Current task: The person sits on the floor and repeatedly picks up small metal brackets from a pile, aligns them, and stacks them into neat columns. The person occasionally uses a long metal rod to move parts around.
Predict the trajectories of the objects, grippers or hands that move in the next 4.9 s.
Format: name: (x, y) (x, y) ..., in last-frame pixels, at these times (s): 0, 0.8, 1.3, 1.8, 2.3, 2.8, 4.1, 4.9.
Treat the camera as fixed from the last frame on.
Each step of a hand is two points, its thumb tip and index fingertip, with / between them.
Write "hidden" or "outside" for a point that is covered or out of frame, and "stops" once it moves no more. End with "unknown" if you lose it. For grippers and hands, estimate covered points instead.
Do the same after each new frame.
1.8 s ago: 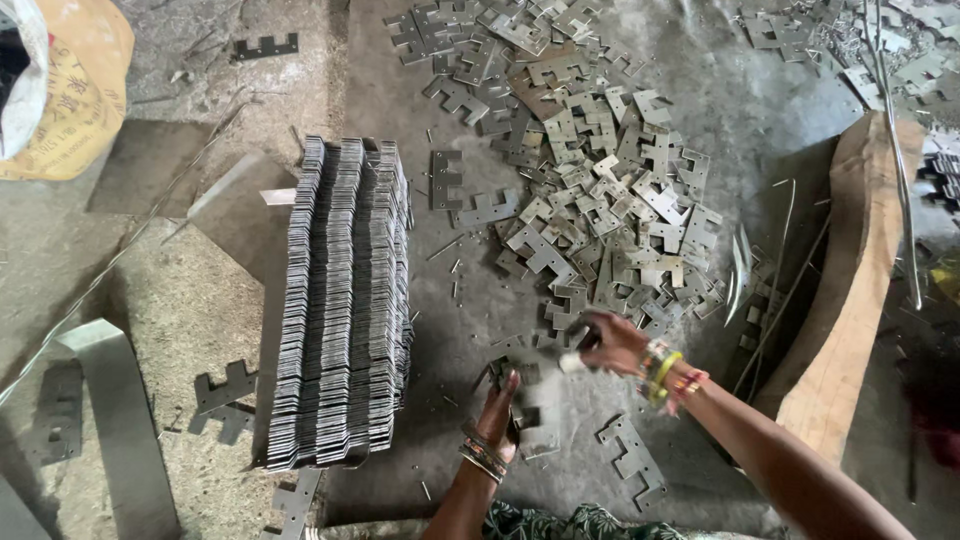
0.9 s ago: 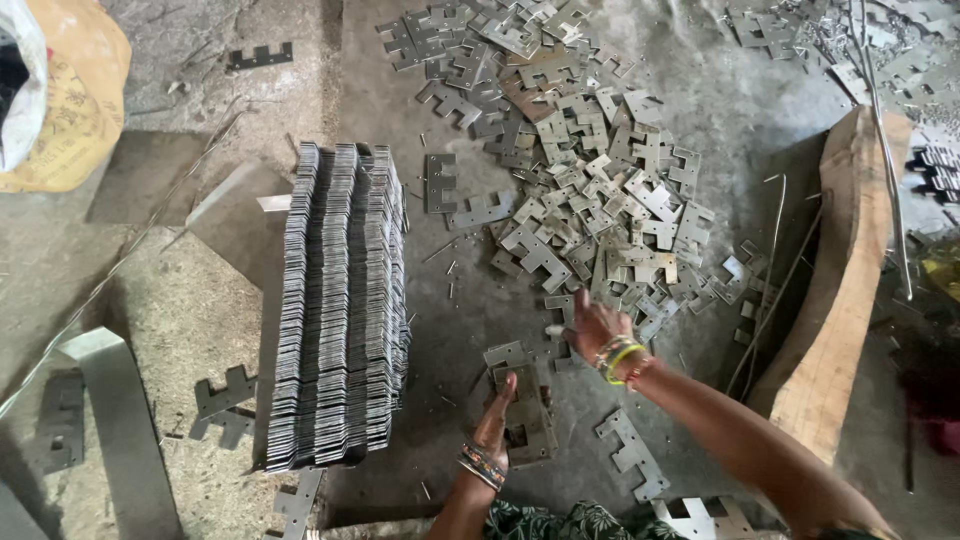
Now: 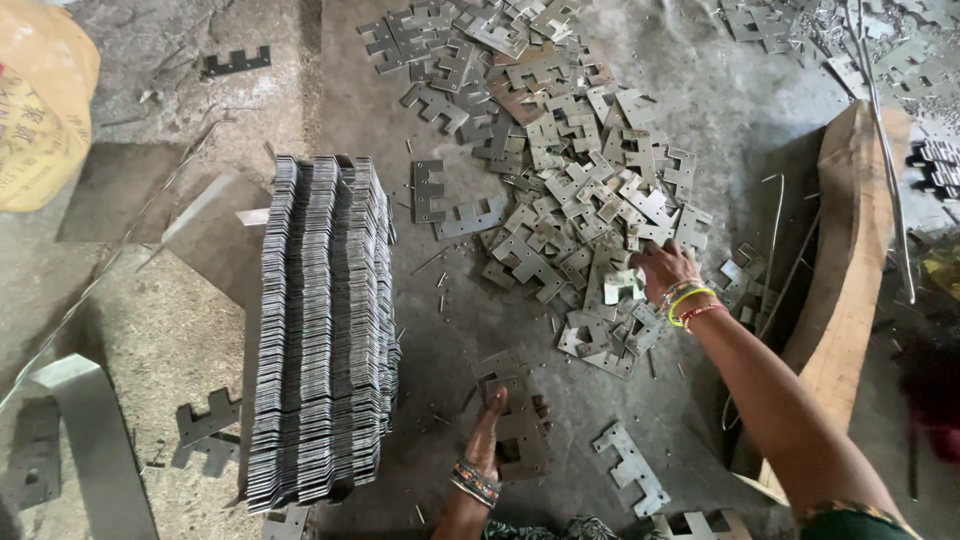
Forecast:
small bundle of notched brackets: (513, 415) (554, 415) (560, 425) (558, 428) (554, 448) (545, 444) (536, 421) (527, 431)
single E-shaped metal bracket: (702, 526) (702, 526) (702, 526) (702, 526) (688, 530) (633, 461) hidden hidden
left hand: (501, 393)/(502, 385) (548, 389)/(564, 388) (547, 386)/(560, 379) (554, 404)/(565, 399) (551, 408)/(551, 396) (553, 425)/(566, 423) (522, 401)/(539, 397) (511, 399)/(530, 396)
right hand: (648, 274)/(627, 263) (667, 349)/(644, 322) (691, 380)/(681, 347) (685, 338)/(688, 332) outside/(681, 488) (676, 469)/(656, 438) (576, 326)/(592, 290) (594, 346)/(595, 314)

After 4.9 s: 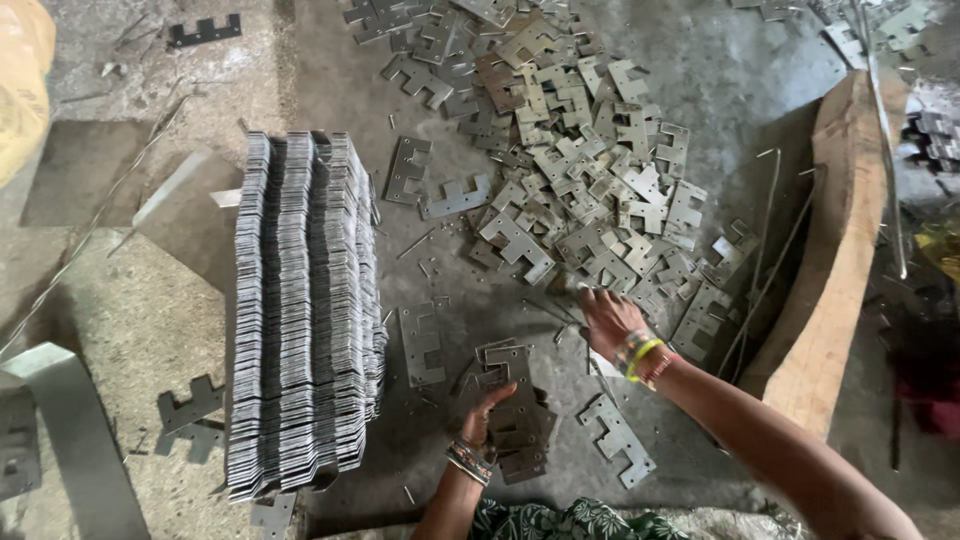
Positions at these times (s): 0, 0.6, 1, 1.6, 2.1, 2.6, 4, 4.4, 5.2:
small bundle of notched brackets: (516, 413) (506, 414) (508, 422) (508, 423) (523, 410) (502, 423) (590, 451) (576, 453) (601, 467)
left hand: (499, 381)/(519, 377) (496, 398)/(506, 390) (490, 409)/(511, 399) (491, 397)/(520, 398) (502, 390)/(527, 390) (483, 400)/(505, 400) (584, 454)/(586, 429) (577, 437)/(550, 418) (550, 427)/(549, 398)
right hand: (583, 326)/(584, 294) (573, 336)/(572, 299) (590, 339)/(580, 308) (618, 356)/(605, 339) (625, 265)/(638, 227) (599, 354)/(594, 324) (587, 477)/(612, 408) (597, 483)/(608, 420) (618, 490)/(644, 423)

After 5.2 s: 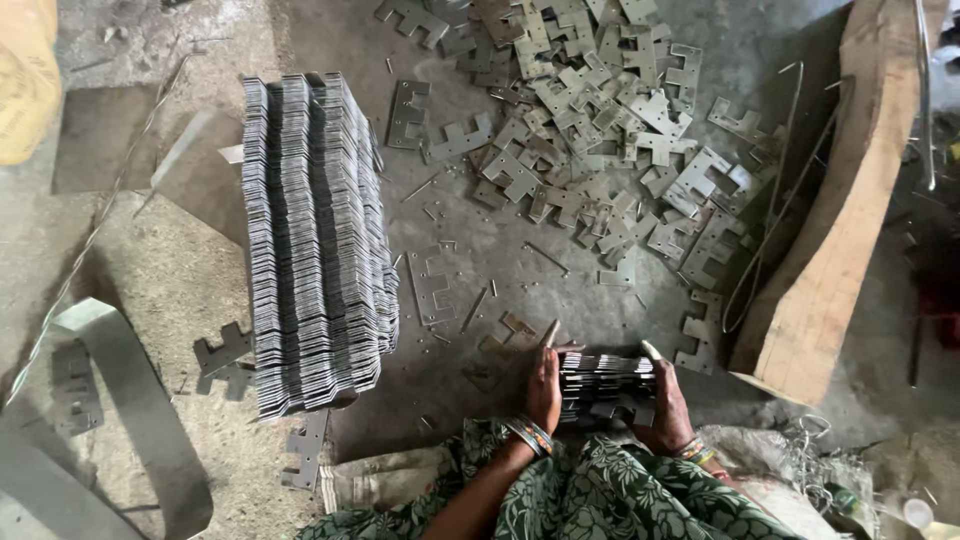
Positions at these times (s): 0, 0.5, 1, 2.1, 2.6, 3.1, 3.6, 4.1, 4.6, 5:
small bundle of notched brackets: (606, 387) (618, 373) (625, 379) (603, 377) (607, 377) (600, 375) (602, 374) (590, 353) (580, 301) (580, 301)
left hand: (555, 353)/(555, 328) (612, 372)/(605, 348) (622, 406)/(616, 397) (578, 359)/(575, 330) (596, 367)/(589, 359) (586, 345)/(578, 344) (585, 358)/(577, 350) (582, 378)/(576, 310) (470, 345)/(488, 287) (268, 433)/(250, 391)
right hand: (622, 408)/(647, 343) (617, 403)/(640, 341) (626, 398)/(637, 348) (624, 398)/(627, 342) (625, 403)/(617, 355) (626, 402)/(614, 353) (626, 401)/(616, 355) (618, 378)/(614, 335) (596, 353)/(598, 297) (600, 354)/(592, 312)

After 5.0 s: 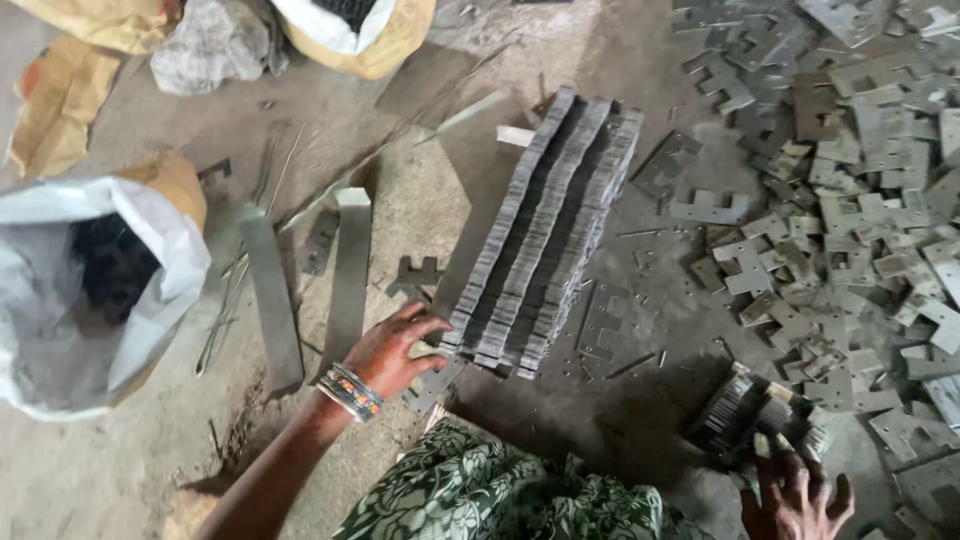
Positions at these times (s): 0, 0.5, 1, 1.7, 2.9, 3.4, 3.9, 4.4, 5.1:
left hand: (449, 364)/(453, 325) (445, 348)/(447, 328) (449, 348)/(451, 317) (438, 339)/(441, 306) (425, 329)/(439, 302) (440, 329)/(450, 300) (445, 332)/(451, 298) (442, 332)/(448, 297) (453, 325)/(456, 292)
right hand: (743, 488)/(762, 445) (734, 487)/(756, 446) (727, 487)/(747, 466) (486, 373)/(491, 350) (457, 383)/(466, 328) (462, 383)/(468, 324) (457, 377)/(467, 320) (486, 386)/(484, 336) (514, 373)/(526, 335)

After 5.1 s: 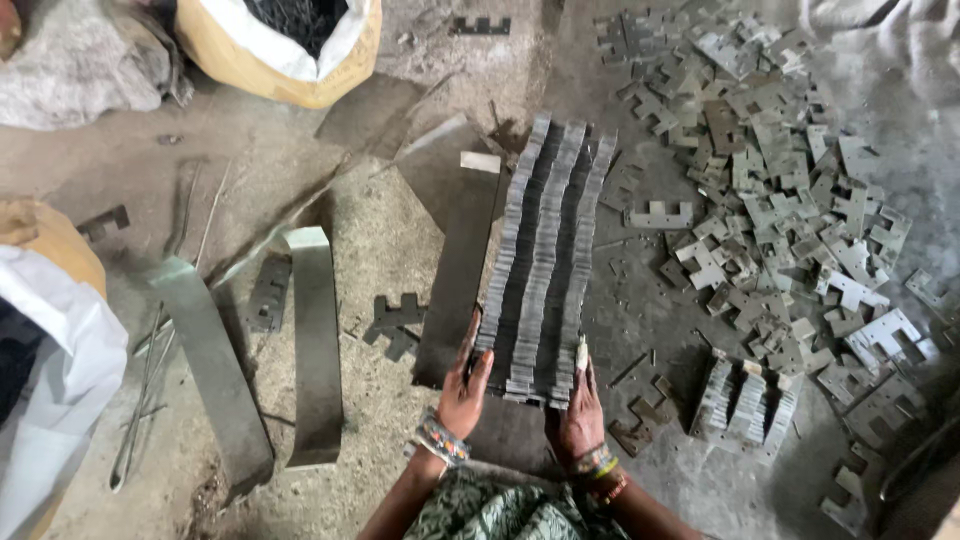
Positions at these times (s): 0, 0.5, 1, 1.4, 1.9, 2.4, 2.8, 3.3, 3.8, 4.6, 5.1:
metal strip with bent ends: (315, 348) (315, 348) (315, 348) (315, 348) (315, 348) (315, 348) (315, 348) (315, 348) (314, 342) (470, 228) (550, 247)
left hand: (487, 359)/(478, 324) (492, 352)/(478, 311) (499, 342)/(478, 300) (495, 350)/(478, 312) (479, 347)/(480, 330) (489, 335)/(471, 303) (482, 339)/(465, 310) (415, 402)/(397, 385) (314, 470)/(323, 450) (453, 387)/(464, 373) (544, 405)/(545, 377)
right hand: (547, 398)/(567, 356) (533, 410)/(575, 344) (542, 403)/(575, 340) (520, 405)/(577, 342) (519, 404)/(585, 362) (530, 408)/(574, 350) (560, 412)/(575, 360) (749, 443)/(753, 381) (725, 414)/(727, 370) (741, 441)/(737, 400) (734, 445)/(732, 413)

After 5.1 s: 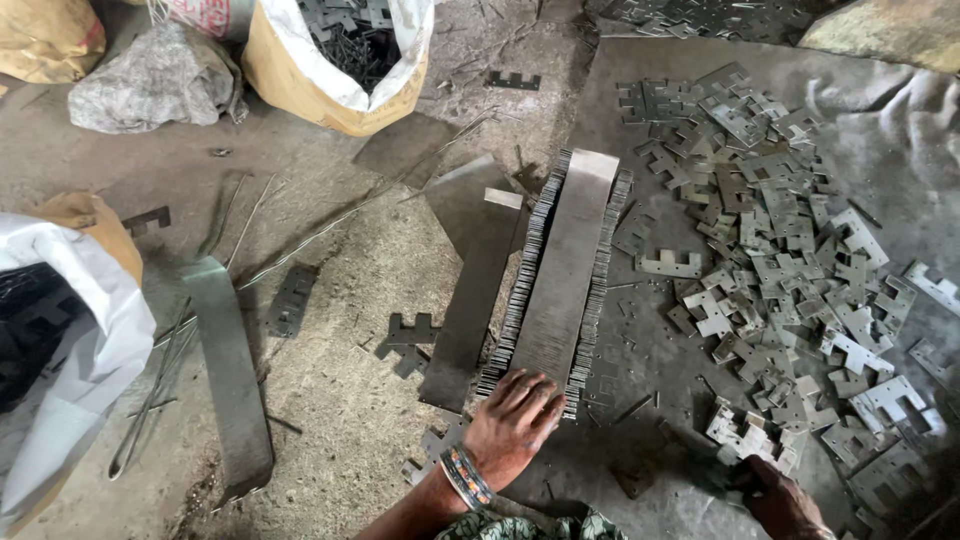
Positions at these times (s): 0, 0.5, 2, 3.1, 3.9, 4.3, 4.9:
small bundle of notched brackets: (746, 447) (561, 329) (596, 183) stops
left hand: (552, 425)/(556, 397) (557, 423)/(554, 402) (637, 464)/(637, 437) outside (672, 513)/(681, 486) (678, 517)/(689, 461) (684, 516)/(690, 458)
right hand: (735, 495)/(735, 462) (596, 352)/(591, 320) (790, 408)/(781, 370) (857, 527)/(866, 502) outside (950, 510)/outside (939, 513)/outside

